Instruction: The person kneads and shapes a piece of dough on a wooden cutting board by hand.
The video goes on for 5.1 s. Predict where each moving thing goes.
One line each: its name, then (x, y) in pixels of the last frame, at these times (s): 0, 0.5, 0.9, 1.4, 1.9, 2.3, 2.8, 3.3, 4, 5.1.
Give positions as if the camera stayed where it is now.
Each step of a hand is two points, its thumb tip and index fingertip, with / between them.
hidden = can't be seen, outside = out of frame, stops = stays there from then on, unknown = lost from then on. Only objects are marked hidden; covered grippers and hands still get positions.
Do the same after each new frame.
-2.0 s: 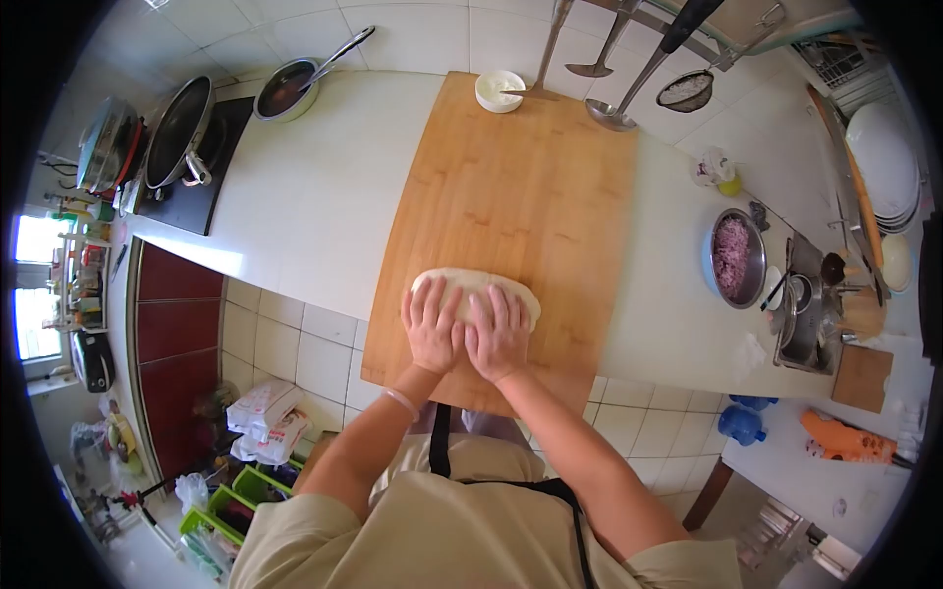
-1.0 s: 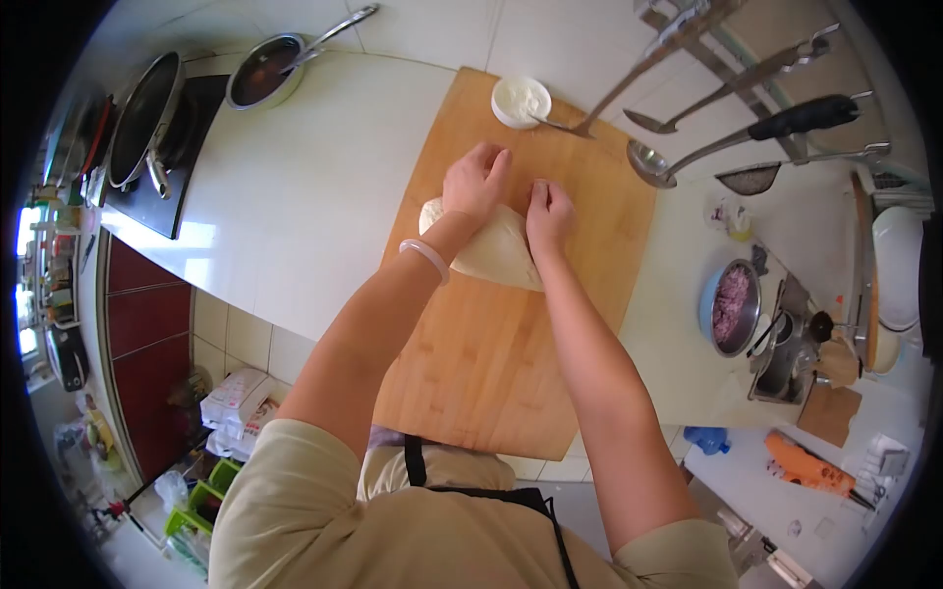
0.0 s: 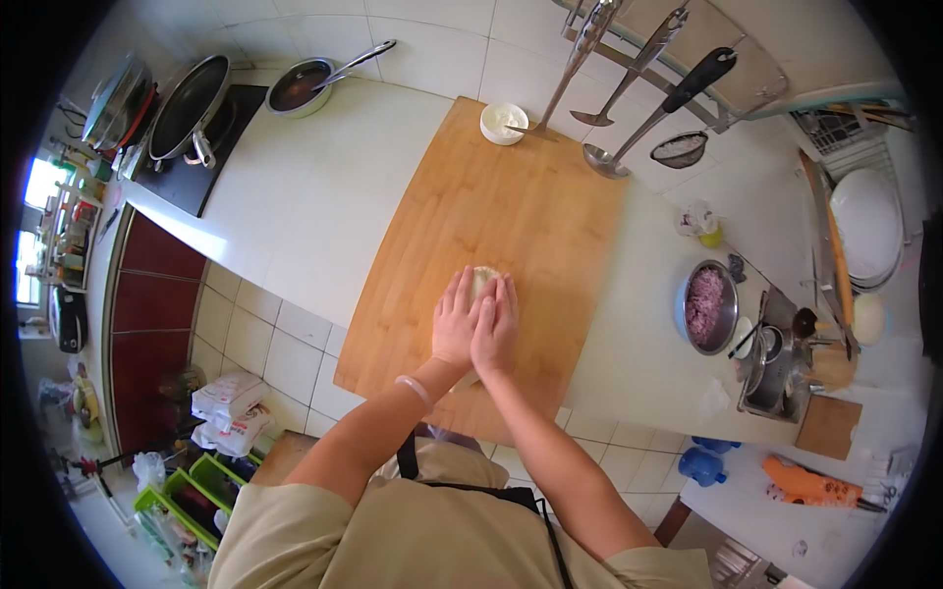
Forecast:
white dough: (474, 312) (472, 288) (467, 329) (482, 320) (489, 268) (482, 301) (477, 316) (486, 241) (467, 306) (485, 233)
left hand: (491, 310)/(492, 278) (487, 244)/(484, 226) (486, 227)/(482, 243) (496, 356)/(495, 329) (521, 253)/(525, 234) (511, 246)/(500, 243) (478, 343)/(478, 318) (519, 245)/(512, 226) (470, 291)/(466, 269) (508, 171)/(504, 178)
right hand: (488, 300)/(500, 278) (497, 218)/(497, 219) (526, 261)/(513, 256) (486, 342)/(486, 318) (516, 243)/(516, 228) (532, 232)/(538, 225) (478, 345)/(481, 317) (516, 244)/(513, 221) (483, 296)/(489, 281) (526, 195)/(522, 202)

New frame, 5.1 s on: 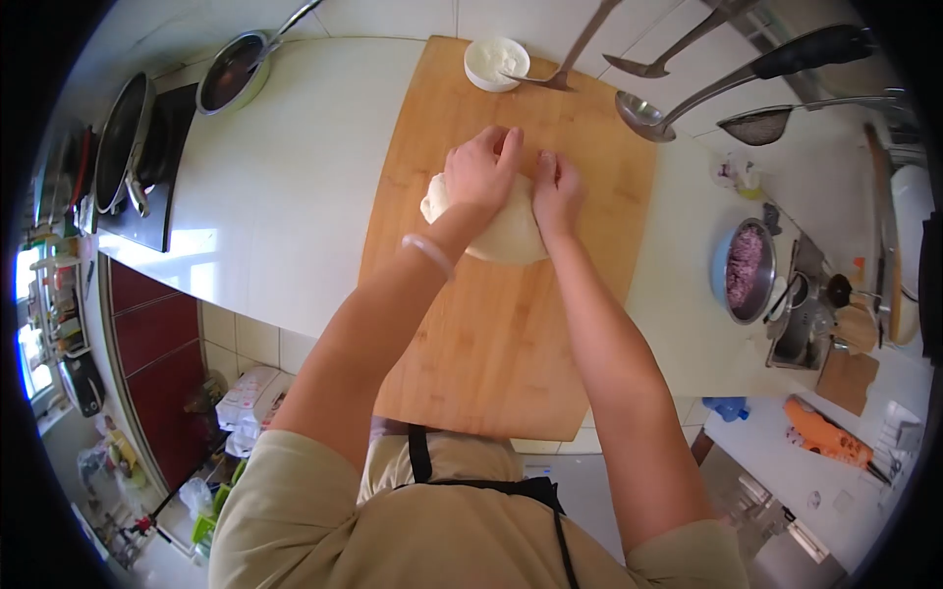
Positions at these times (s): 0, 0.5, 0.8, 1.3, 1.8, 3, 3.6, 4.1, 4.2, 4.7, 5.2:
white dough: (492, 221) (468, 213) (473, 346) (480, 319) (476, 286) (479, 277) (473, 324) (478, 316) (476, 296) (487, 244) (464, 331)
left hand: (513, 138)/(509, 144) (355, 280)/(371, 276) (490, 322)/(478, 282) (511, 310)/(512, 278) (507, 231)/(505, 207) (530, 292)/(524, 261) (504, 273)/(488, 269) (494, 358)/(485, 322) (500, 331)/(489, 296) (538, 213)/(529, 198) (461, 330)/(459, 298)
right hand: (540, 163)/(535, 171) (480, 240)/(473, 178) (498, 319)/(496, 299) (509, 309)/(515, 277) (535, 202)/(517, 218) (521, 290)/(526, 251) (551, 268)/(536, 251) (494, 360)/(489, 320) (501, 333)/(494, 291) (546, 198)/(539, 183) (475, 334)/(478, 307)

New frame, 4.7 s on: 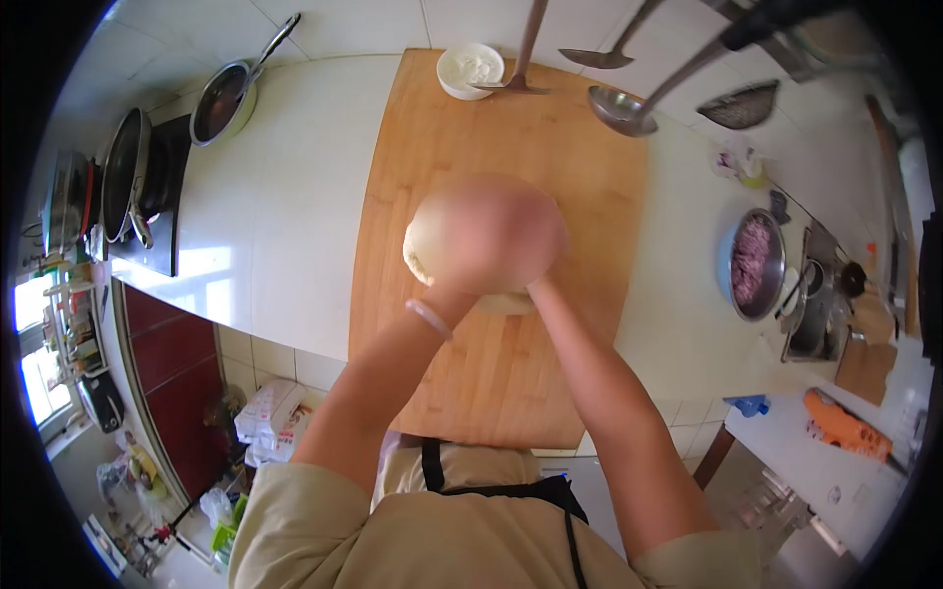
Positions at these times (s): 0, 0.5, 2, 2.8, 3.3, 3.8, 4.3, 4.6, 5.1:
white dough: (471, 256) (447, 346) (449, 266) (484, 329) (486, 306) (487, 394) (500, 312) (507, 301) (495, 362)
left hand: (520, 221)/(511, 206) (444, 346)/(441, 314) (359, 293)/(369, 280) (502, 297)/(489, 259) (501, 254)/(485, 211) (523, 404)/(516, 376) (540, 321)/(539, 295) (554, 262)/(547, 237) (524, 359)/(516, 332)
right hand: (528, 206)/(522, 190) (459, 349)/(460, 322) (450, 277)/(472, 226) (489, 286)/(500, 257) (517, 214)/(506, 233) (520, 391)/(514, 361) (543, 320)/(537, 282) (560, 252)/(551, 232) (522, 355)/(524, 329)

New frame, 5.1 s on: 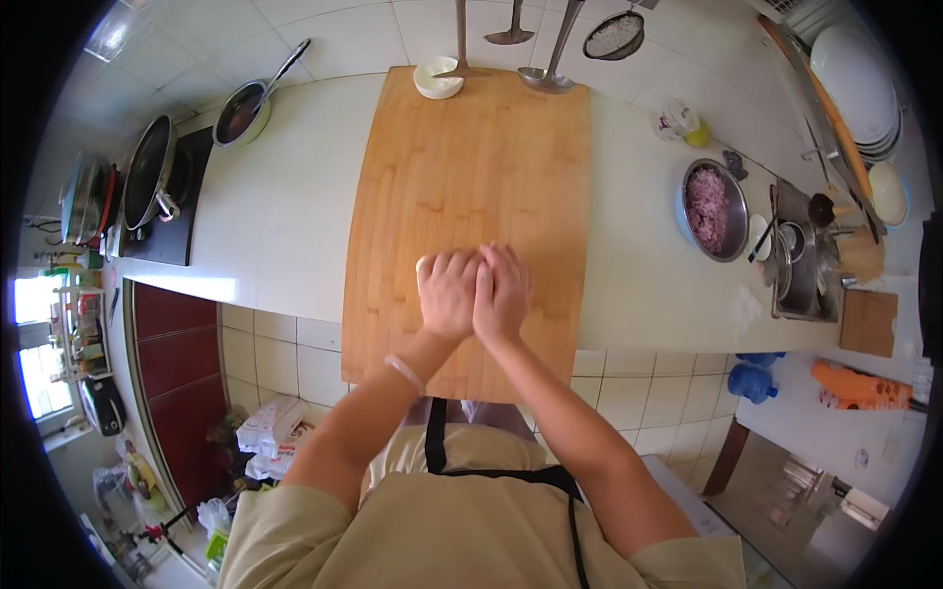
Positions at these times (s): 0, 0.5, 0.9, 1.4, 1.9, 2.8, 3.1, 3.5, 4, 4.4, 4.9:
white dough: (463, 280) (473, 244) (472, 217) (466, 268) (467, 273) (466, 230) (453, 283) (454, 246) (455, 215) (441, 205) (460, 309)
left hand: (488, 276)/(481, 257) (491, 269)/(486, 246) (515, 199)/(507, 183) (474, 216)/(460, 222) (469, 298)/(461, 270) (469, 183)/(457, 192) (440, 286)/(437, 263) (447, 247)/(441, 226) (449, 147)/(449, 148) (352, 248)/(360, 241) (497, 285)/(496, 252)
right hand: (484, 265)/(485, 248) (489, 272)/(488, 236) (504, 204)/(503, 180) (494, 216)/(495, 221) (481, 299)/(477, 272) (487, 185)/(488, 184) (452, 290)/(461, 272) (458, 246)/(460, 224) (470, 165)/(478, 161) (448, 228)/(430, 182) (491, 269)/(499, 247)

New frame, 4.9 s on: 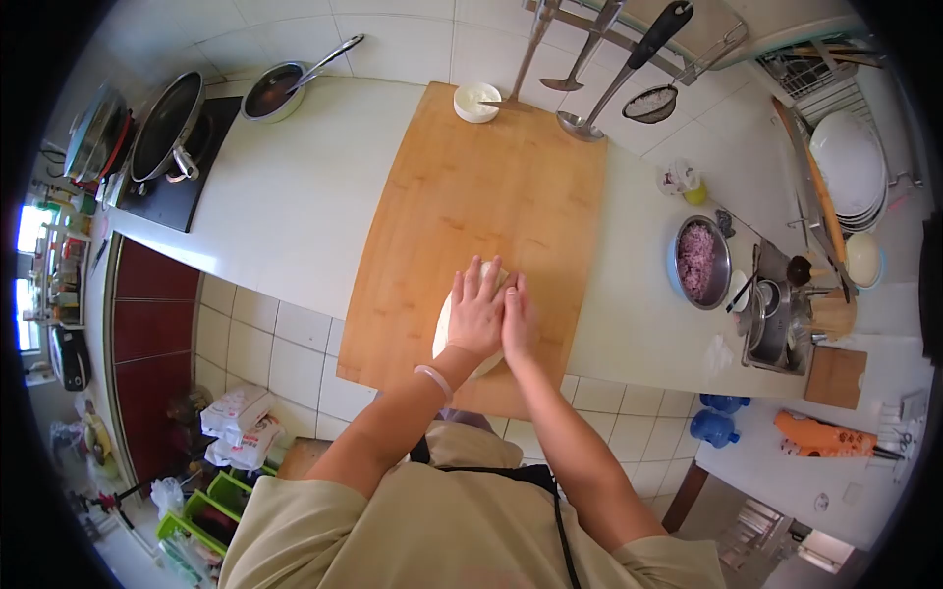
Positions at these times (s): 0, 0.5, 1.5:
white dough: (471, 321) (480, 289) (480, 297)
left hand: (511, 304)/(514, 273) (497, 245)/(493, 229) (493, 324)/(491, 298)
right hand: (505, 289)/(512, 270) (514, 233)/(505, 235) (489, 321)/(486, 295)

